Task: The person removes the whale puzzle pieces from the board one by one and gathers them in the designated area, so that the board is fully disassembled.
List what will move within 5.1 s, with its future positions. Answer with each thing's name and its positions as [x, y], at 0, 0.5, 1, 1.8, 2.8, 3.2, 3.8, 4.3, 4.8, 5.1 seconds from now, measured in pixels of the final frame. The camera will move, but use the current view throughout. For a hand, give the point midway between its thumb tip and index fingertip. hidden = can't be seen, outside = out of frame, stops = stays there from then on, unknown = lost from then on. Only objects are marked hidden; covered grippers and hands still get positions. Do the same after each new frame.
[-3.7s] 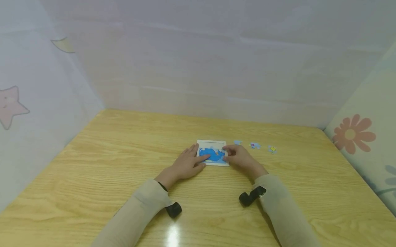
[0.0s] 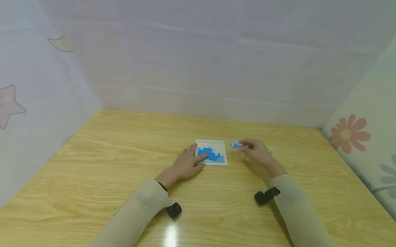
blue and white whale-tail puzzle piece: hidden [252, 146] [266, 149] [274, 157] [273, 160] stops

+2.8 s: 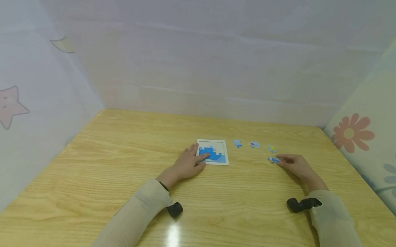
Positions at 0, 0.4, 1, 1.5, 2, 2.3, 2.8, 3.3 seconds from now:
right hand: [273, 159] [273, 159] [273, 155] [266, 147] [244, 142] [231, 141] [216, 143] [209, 149]

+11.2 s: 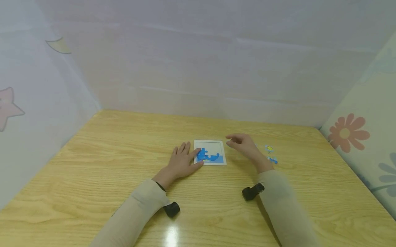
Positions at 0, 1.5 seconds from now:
right hand: [221, 140] [200, 150]

